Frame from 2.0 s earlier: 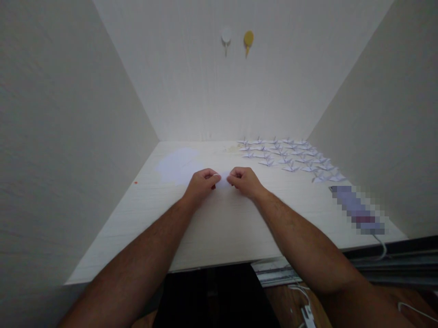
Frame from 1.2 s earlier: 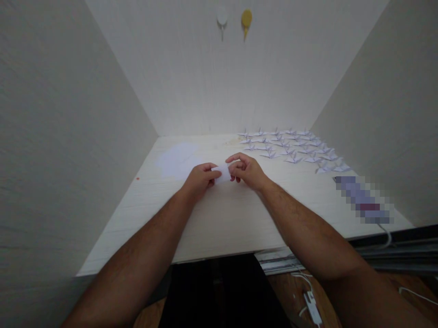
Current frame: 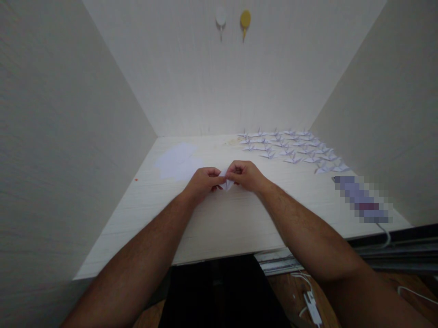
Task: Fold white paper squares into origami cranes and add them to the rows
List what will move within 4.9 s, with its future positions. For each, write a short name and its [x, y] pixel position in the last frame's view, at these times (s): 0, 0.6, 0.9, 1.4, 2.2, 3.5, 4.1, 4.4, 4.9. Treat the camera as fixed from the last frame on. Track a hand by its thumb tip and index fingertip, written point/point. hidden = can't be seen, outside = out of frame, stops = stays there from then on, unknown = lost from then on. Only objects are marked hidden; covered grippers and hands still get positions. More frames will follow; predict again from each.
small folded white paper: [226, 181] [225, 178] [218, 170] [220, 171] [223, 173] [224, 170] stops
left hand: [228, 179]/[224, 180] [229, 181]/[225, 176] [223, 173]/[216, 164] [224, 170]/[220, 170] [223, 167]/[221, 173] [222, 168]/[221, 170] [216, 162]/[217, 158] [209, 165]/[207, 159] [223, 169]/[221, 161]
right hand: [225, 176]/[229, 177] [223, 175]/[230, 171] [222, 176]/[228, 168] [225, 174]/[227, 171] [229, 172]/[230, 170] [227, 168]/[230, 171] [232, 164]/[234, 169] stops

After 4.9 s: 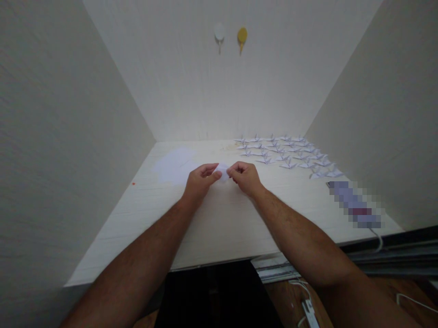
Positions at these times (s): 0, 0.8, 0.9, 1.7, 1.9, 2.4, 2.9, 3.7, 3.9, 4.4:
left hand: [220, 174]/[218, 167] [223, 176]/[221, 179] [222, 176]/[220, 179] [221, 175]/[218, 173] [225, 178]/[223, 171] [220, 175]/[219, 172] [218, 177]/[219, 173] [216, 175]/[214, 173] [217, 175]/[215, 172] [220, 177]/[217, 174]
right hand: [227, 170]/[230, 175] [222, 176]/[226, 181] [220, 177]/[226, 181] [222, 174]/[225, 176] [222, 174]/[224, 173] [225, 173]/[225, 175] [226, 175]/[223, 173] [230, 175]/[230, 174] [227, 175]/[226, 169] [227, 176]/[226, 176]

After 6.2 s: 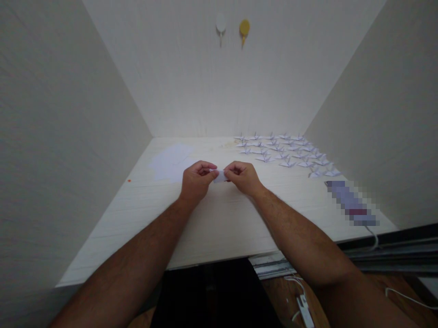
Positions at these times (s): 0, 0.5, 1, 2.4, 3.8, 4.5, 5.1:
left hand: [219, 172]/[215, 169] [218, 173]/[217, 167] [215, 172]/[214, 167] [220, 171]/[216, 175] [220, 178]/[217, 181] [217, 175]/[216, 173] [221, 179]/[219, 175]

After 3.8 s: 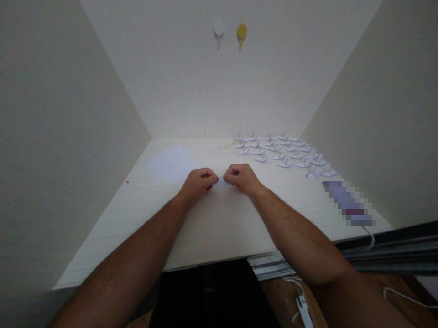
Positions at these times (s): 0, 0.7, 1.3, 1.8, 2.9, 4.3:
small folded white paper: [220, 182] [215, 175] [218, 177] [220, 179] [220, 177] [215, 172]
left hand: [219, 178]/[216, 181] [215, 176]/[215, 174] [220, 179]/[217, 176] [222, 181]/[220, 178] [222, 180]/[219, 177] [217, 171]/[213, 169]

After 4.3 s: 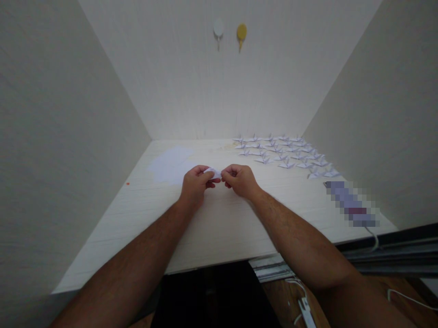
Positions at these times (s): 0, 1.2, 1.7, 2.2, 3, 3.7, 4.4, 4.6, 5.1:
small folded white paper: [215, 174] [213, 174] [217, 175] [216, 175] [219, 173] [222, 179] stops
left hand: [217, 173]/[213, 170] [221, 174]/[218, 175] [221, 175]/[218, 176] [220, 174]/[218, 175] [220, 175]/[217, 176] [220, 181]/[220, 176] [220, 176]/[218, 174] [220, 176]/[218, 173] [221, 174]/[218, 178]

